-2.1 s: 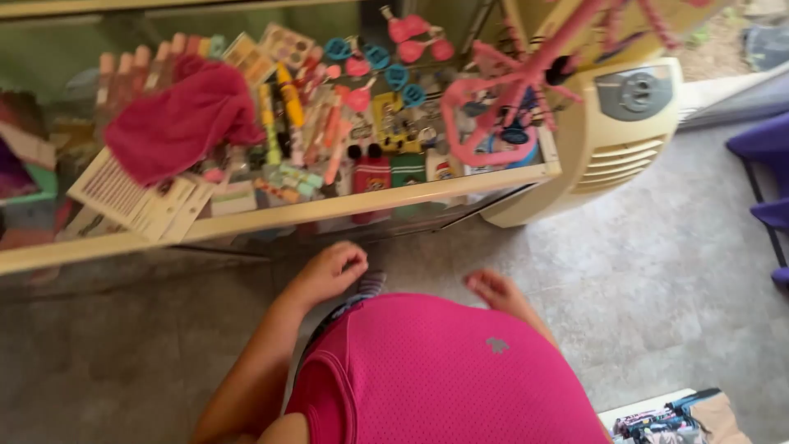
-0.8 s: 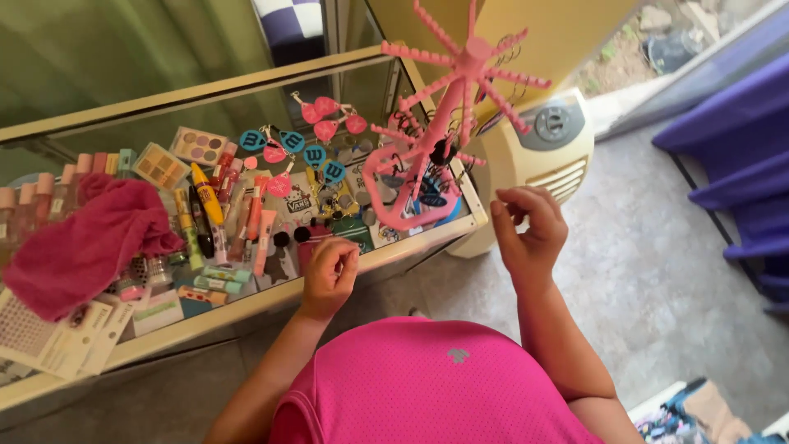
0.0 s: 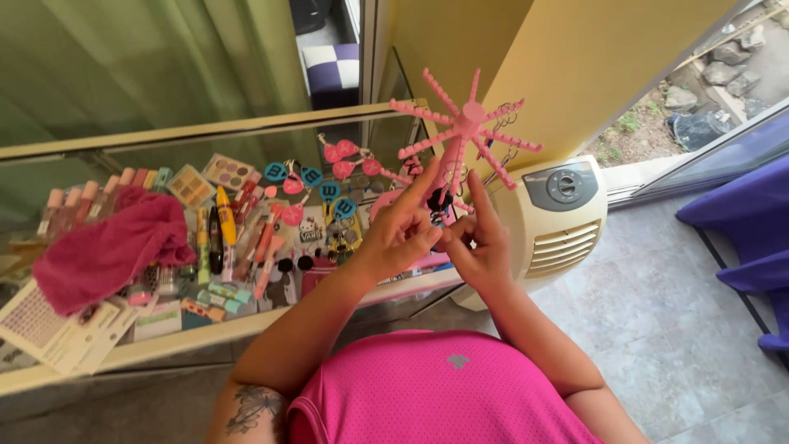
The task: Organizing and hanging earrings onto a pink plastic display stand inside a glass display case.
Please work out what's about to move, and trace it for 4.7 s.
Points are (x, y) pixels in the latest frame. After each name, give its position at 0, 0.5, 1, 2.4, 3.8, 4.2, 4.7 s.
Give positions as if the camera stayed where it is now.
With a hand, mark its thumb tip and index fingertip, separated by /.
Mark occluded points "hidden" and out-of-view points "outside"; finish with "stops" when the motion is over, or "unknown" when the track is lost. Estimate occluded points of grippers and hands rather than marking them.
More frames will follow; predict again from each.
left hand: (437, 234)/(433, 164) (435, 234)/(442, 161) (439, 232)/(446, 158) (439, 235)/(444, 162) (279, 304)/(275, 300) (264, 262)/(261, 263) (279, 238)/(282, 240)
right hand: (443, 230)/(475, 175) (442, 224)/(475, 171) (442, 225)/(477, 170) (439, 226)/(474, 171) (322, 275)/(316, 261) (313, 241)/(303, 234) (314, 236)/(307, 238)

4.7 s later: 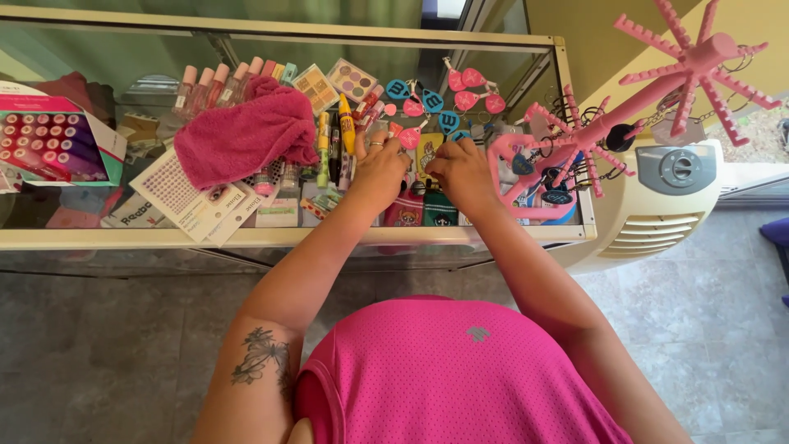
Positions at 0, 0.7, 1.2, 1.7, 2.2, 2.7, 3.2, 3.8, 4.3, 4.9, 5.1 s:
black mouse-ear charm keychain: (402, 186) (410, 190) (410, 192) hidden hidden hidden hidden hidden (624, 229) stops
black mouse-ear charm keychain: (419, 187) (444, 189) (449, 189) (473, 190) (520, 211) (555, 232) (594, 257) (590, 289) (592, 286) (621, 284) (625, 280)
left hand: (402, 164)/(403, 167) (407, 168)/(403, 165) (414, 170)/(416, 160) (456, 172)/(454, 164) (522, 186)/(519, 175) (570, 207)/(587, 182) (619, 227)/(644, 197) (637, 225)/(672, 193) (649, 213)/(683, 178) (654, 204)/(689, 167) (658, 203)/(687, 167)
right hand: (436, 169)/(430, 170) (468, 168)/(461, 160) (465, 174)/(463, 162) (494, 181)/(499, 170) (537, 196)/(542, 184) (570, 224)/(575, 216) (611, 252)/(614, 247) (619, 273)/(620, 264) (629, 268)/(630, 260) (660, 274)/(660, 265) (654, 269)/(654, 260)

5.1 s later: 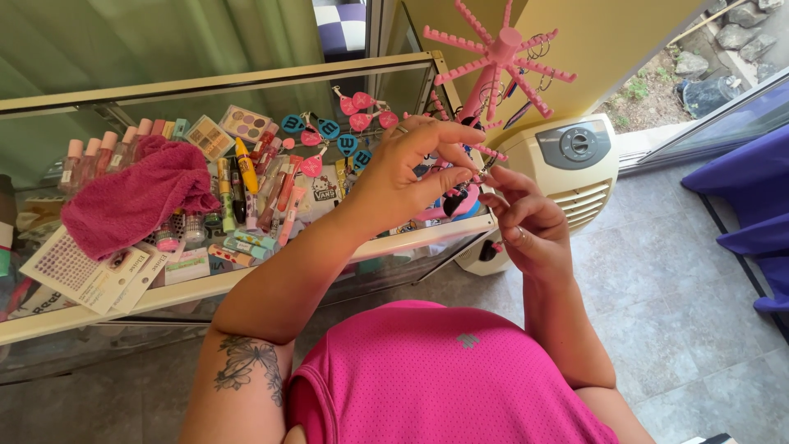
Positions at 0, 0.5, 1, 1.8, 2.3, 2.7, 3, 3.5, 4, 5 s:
black mouse-ear charm keychain: (452, 202) (452, 175) (469, 144) (476, 137) (476, 136) (476, 135) (477, 134) (472, 136) (466, 138) hidden
black mouse-ear charm keychain: (491, 249) (472, 238) (473, 227) (484, 212) (486, 213) (482, 213) (475, 213) (477, 210) (481, 208) (468, 170)
left hand: (473, 173)/(482, 137) (472, 146)/(471, 114) (474, 117)/(470, 95) (473, 111)/(479, 79) (481, 106)/(488, 81) (477, 102)/(482, 75) (479, 103)/(484, 79) (477, 105)/(482, 81) (460, 177)/(464, 164) (480, 142)/(480, 135)
right hand: (507, 233)/(507, 226) (482, 222)/(486, 214) (482, 210)/(484, 203) (489, 191)/(493, 183) (490, 192)/(493, 185) (490, 191)/(494, 184) (492, 189)/(495, 182) (492, 187)/(496, 180) (497, 186)/(506, 178) (500, 149)/(507, 144)

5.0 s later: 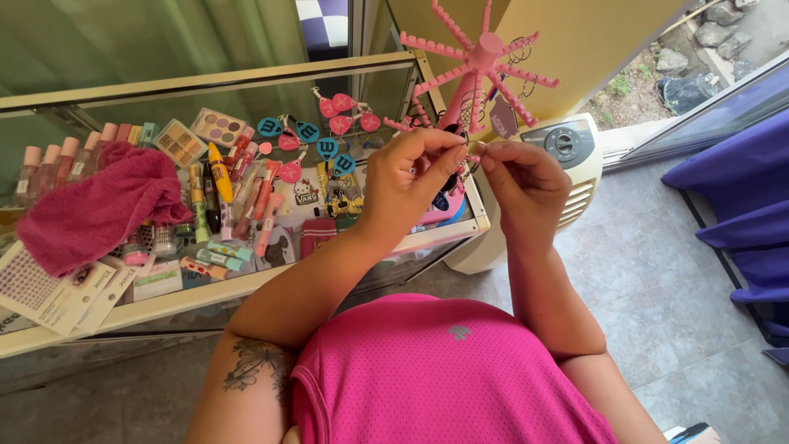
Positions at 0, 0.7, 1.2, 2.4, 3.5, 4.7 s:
black mouse-ear charm keychain: (451, 180) (454, 163) (453, 165) (456, 161) (453, 169) (450, 167)
left hand: (463, 153)/(462, 144) (462, 128)/(466, 119) (460, 130)/(463, 118) (479, 178)/(468, 131) (462, 136)/(469, 125) (461, 132)/(465, 120)
right hand: (484, 158)/(491, 152) (479, 130)/(493, 124) (475, 132)/(488, 127) (475, 157)/(489, 150) (465, 162)/(483, 150) (450, 175)/(464, 163)

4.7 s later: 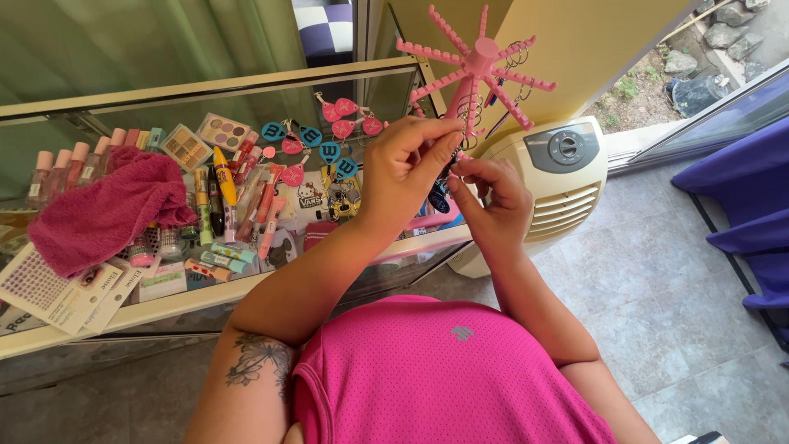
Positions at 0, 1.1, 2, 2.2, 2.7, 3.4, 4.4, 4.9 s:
black mouse-ear charm keychain: (446, 170) (449, 163) (451, 160) (447, 156) (449, 157) (447, 159) (455, 152) (455, 152)
left hand: (456, 136)/(460, 124) (436, 157)/(437, 137) (442, 172)/(438, 142) (445, 169)/(438, 139) (449, 170)/(441, 146) (443, 175)/(435, 149) (269, 281)/(267, 278) (281, 297)/(280, 295)
right hand: (448, 179)/(461, 167) (454, 175)/(469, 164) (454, 167)/(470, 151) (456, 163)/(471, 151) (456, 166)/(464, 150) (457, 166)/(465, 153) (367, 239)/(369, 223) (396, 223)/(398, 224)

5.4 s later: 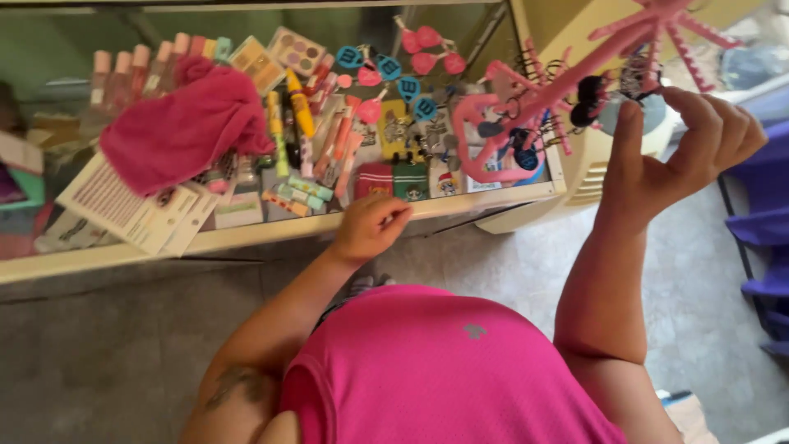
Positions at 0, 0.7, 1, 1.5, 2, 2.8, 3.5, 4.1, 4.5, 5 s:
gray and blue charm keychain: (452, 163) (452, 163) (452, 163) (452, 163) (452, 163) (446, 164) (467, 182) (464, 161) (473, 175) (479, 181)
gray and blue charm keychain: (436, 138) (436, 138) (436, 138) (436, 138) (436, 138) (447, 139) (456, 140) (448, 103) (467, 158) (473, 168)
left hand: (407, 212)/(407, 210) (409, 209)/(408, 206) (409, 210)/(409, 209) (409, 209)/(408, 209) (409, 211)/(407, 209) (429, 128)/(421, 124) (454, 139)/(456, 131) (449, 124)/(453, 100) (458, 164)/(468, 140) (463, 178)/(471, 160)
right hand: (638, 104)/(665, 101) (661, 76)/(660, 95) unknown

